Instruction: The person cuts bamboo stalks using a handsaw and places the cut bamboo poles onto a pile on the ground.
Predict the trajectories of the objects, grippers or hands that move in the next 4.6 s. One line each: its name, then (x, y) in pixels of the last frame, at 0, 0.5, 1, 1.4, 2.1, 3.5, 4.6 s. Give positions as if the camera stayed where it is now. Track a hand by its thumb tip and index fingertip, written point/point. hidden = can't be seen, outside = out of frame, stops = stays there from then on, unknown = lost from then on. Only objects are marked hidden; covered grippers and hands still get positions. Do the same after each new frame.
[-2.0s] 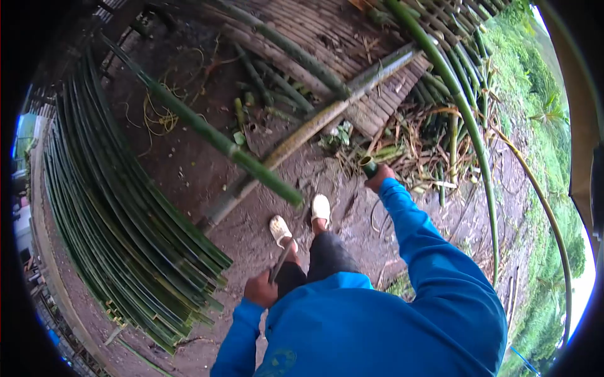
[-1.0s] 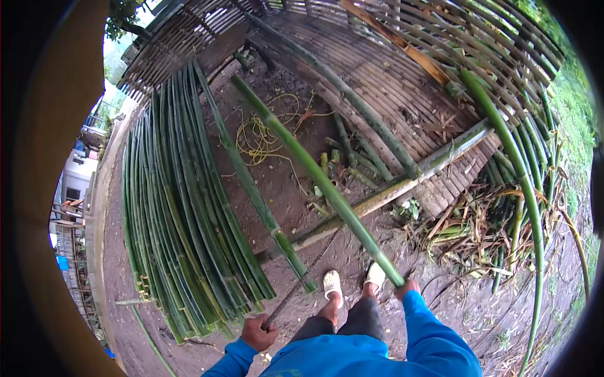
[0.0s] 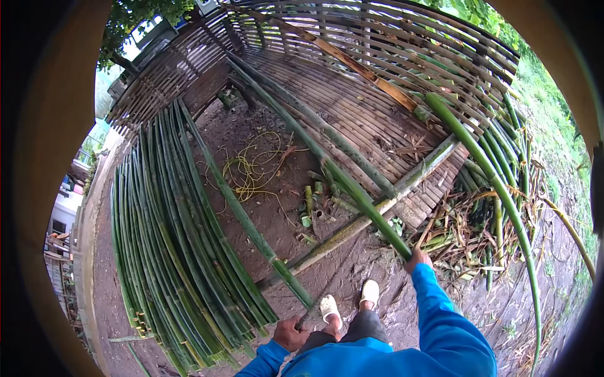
handsaw: (324, 290) (328, 288) (378, 210) (372, 213) (375, 275) (376, 277) (364, 283)
green bamboo pole: (330, 165) (345, 165) (364, 182) (366, 183) (345, 214) (334, 227) (313, 220)
left hand: (306, 327)/(300, 326) (313, 312)/(309, 312) (349, 241)/(349, 239) (338, 245)/(334, 245) (336, 306)/(334, 306) (348, 303)/(346, 300) (345, 305)/(346, 302)
right hand: (407, 262)/(414, 253) (413, 238)/(415, 230) (415, 236)/(416, 236) (415, 236)/(416, 235) (388, 282)/(393, 278) (377, 287)/(379, 284) (371, 291)/(373, 288)

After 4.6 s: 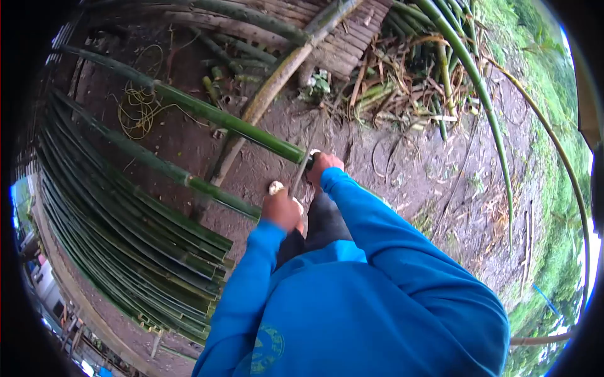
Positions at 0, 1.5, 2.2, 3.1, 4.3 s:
handsaw: (302, 165) (248, 248) (196, 269) (146, 282) (152, 264)
green bamboo pole: (146, 157) (146, 157) (146, 157) (146, 157) (138, 118)
green bamboo pole: (208, 111) (163, 89) (128, 114) (92, 221) hidden
left hand: (290, 203)/(290, 197) (264, 309)/(259, 311) (235, 319)/(234, 324) (208, 335)/(210, 344) (202, 315)/(202, 322)
right hand: (316, 170)/(317, 164) (297, 135)/(294, 99) (268, 190)/(269, 171) (180, 244)/(171, 224) (292, 168)/(291, 150)

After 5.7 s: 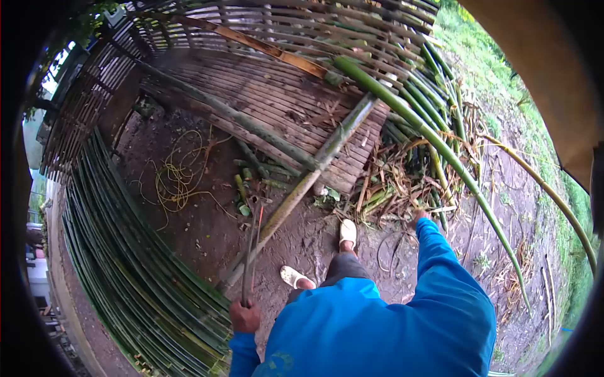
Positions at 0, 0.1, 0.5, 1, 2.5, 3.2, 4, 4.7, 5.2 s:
handsaw: (252, 250) (266, 225) (305, 192) (313, 187) (257, 215) (272, 189) (270, 180) (255, 169) (315, 175)
long thick green bamboo pole: (444, 151) (444, 151) (435, 142) (410, 141) (278, 201) (274, 175) (291, 162) (278, 140) (308, 153)
left hand: (251, 303)/(247, 305) (263, 279)/(259, 280) (305, 231)/(298, 229) (306, 221)/(300, 220) (259, 254)/(253, 254) (273, 226)/(266, 226) (274, 221)/(268, 222) (252, 217)/(247, 219) (296, 211)/(291, 212)
right hand: (410, 219)/(416, 213) (424, 204)/(432, 196) (445, 164)/(451, 144) (433, 162)/(437, 154) (397, 273)/(402, 254) (397, 255)/(401, 240) (405, 239)/(407, 225) (360, 194)/(361, 181) (360, 189)/(362, 178)

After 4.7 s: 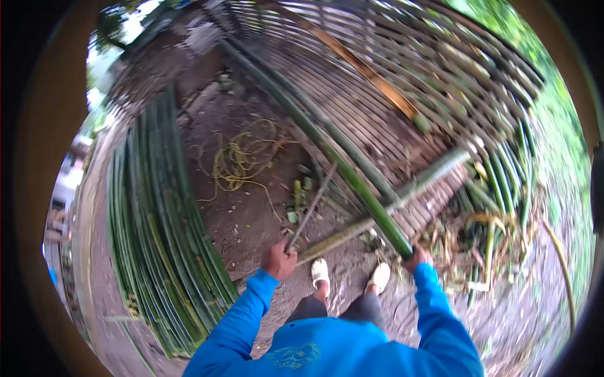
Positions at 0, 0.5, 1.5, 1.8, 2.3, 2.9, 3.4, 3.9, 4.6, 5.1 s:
handsaw: (312, 205) (370, 229) (367, 228) (343, 273) (357, 268) (345, 300) (362, 297) (329, 323) (363, 296) (353, 306)
long thick green bamboo pole: (347, 174) (372, 199) (367, 209) (341, 241) (344, 249) (340, 263) (338, 275) (330, 260) (312, 225) (315, 232)
left hand: (292, 251)/(286, 251) (337, 258)/(332, 257) (326, 265)/(321, 266) (298, 298)/(295, 297) (318, 294)/(315, 294) (304, 327)/(303, 326) (325, 322)/(323, 320) (294, 347)/(292, 346) (329, 323)/(328, 319) (330, 326)/(328, 320)
right hand: (405, 259)/(412, 246) (408, 255)/(413, 243) (400, 265)/(404, 256) (372, 304)/(376, 293) (374, 306)/(379, 296) (374, 323)/(378, 313) (360, 329)/(371, 319) (354, 307)/(358, 302) (353, 310)/(358, 304) (353, 313)/(359, 305)

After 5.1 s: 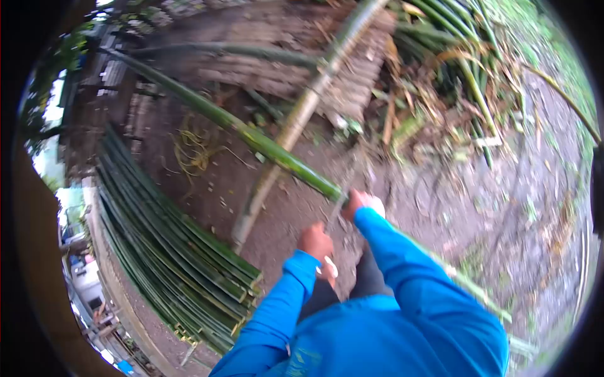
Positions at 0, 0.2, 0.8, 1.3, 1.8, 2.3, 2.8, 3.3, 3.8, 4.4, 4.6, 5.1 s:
handsaw: (341, 200) (326, 231) (347, 181) (346, 184) (343, 184) (319, 243) (322, 228) (334, 200) (332, 209) (309, 251) (291, 293) (290, 280)
long thick green bamboo pole: (255, 139) (266, 143) (236, 149) (259, 148) (241, 160) (241, 166) (239, 173) (235, 185) (237, 186) (216, 167) (216, 167) (208, 139)
tapered green bamboo section: hidden hidden hidden hidden hidden hidden hidden hidden hidden (436, 256) (386, 160) (284, 137)
left hand: (325, 236)/(321, 230) (302, 284)/(299, 277) (325, 229)/(322, 225) (330, 224)/(327, 220) (326, 227)/(325, 223) (304, 284)/(301, 279) (303, 272)/(303, 266) (315, 242)/(315, 238) (312, 261)/(310, 254) (292, 291)/(289, 282) (280, 329)/(278, 323) (285, 328)/(281, 328)
right hand: (349, 210)/(353, 198) (347, 206)/(351, 198) (343, 209)/(352, 200) (344, 208)/(353, 200) (342, 207)/(351, 199) (341, 218)/(346, 208) (342, 218)/(347, 207) (344, 221)/(350, 211) (343, 220)/(348, 211) (367, 215)/(373, 200) (380, 175)/(388, 161) (310, 196)/(314, 161)

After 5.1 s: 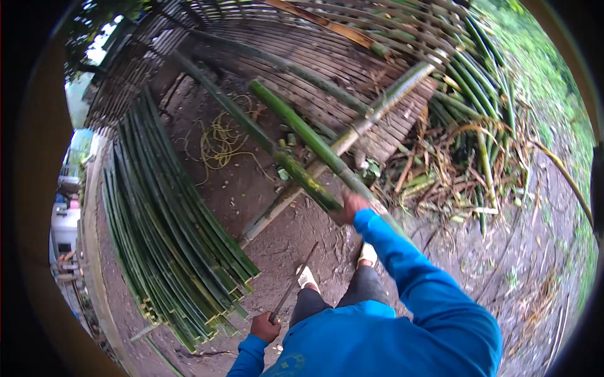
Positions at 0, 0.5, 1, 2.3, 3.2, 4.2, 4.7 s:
handsaw: (294, 281) (283, 299) (287, 310) (298, 308) (280, 219) (260, 122) (250, 101)
long thick green bamboo pole: (264, 141) (269, 156) (242, 160) hidden hidden hidden hidden
tapered green bamboo section: (335, 162) (335, 162) (335, 162) (335, 162) (331, 145) (261, 87) (286, 88)
left hand: (277, 322)/(273, 321) (278, 326)/(273, 324) (280, 337)/(276, 335) (292, 332)/(288, 329) (275, 268)/(268, 269) (259, 148)/(257, 150) (251, 126)/(248, 128)
right hand: (332, 215)/(342, 188) (352, 251)/(361, 237) (368, 227)/(369, 214) (355, 251)/(362, 227) (396, 229)/(403, 217) (310, 132)/(318, 110) (412, 216)/(428, 204)

